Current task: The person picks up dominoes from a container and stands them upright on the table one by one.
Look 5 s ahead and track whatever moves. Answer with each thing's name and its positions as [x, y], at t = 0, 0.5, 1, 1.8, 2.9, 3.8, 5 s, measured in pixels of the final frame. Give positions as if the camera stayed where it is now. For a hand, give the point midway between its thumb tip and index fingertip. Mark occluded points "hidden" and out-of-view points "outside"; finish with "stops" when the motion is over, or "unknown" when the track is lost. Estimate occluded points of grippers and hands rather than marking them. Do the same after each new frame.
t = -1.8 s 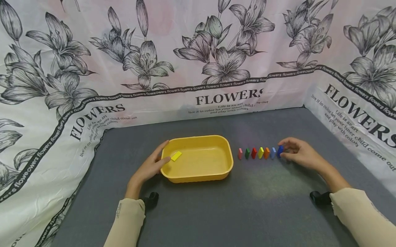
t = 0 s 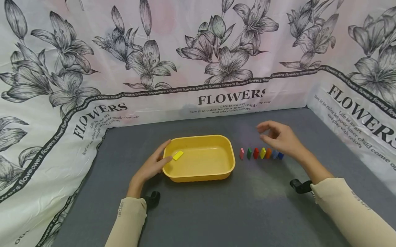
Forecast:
yellow domino: [178, 155] [178, 155] [178, 155] [177, 157] [187, 158] [206, 143] [267, 131]
right hand: [260, 133] [221, 140] [195, 149] [180, 156] [191, 159] [208, 143] [268, 128]

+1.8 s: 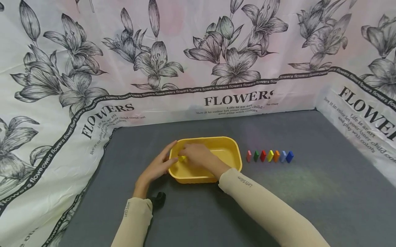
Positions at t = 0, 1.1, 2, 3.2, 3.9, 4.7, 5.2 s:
yellow domino: [183, 158] [193, 159] [212, 144] [275, 133] [303, 150] [297, 157] [297, 157]
right hand: [186, 157] [197, 160] [215, 145] [277, 130] [304, 147] [299, 154] [299, 154]

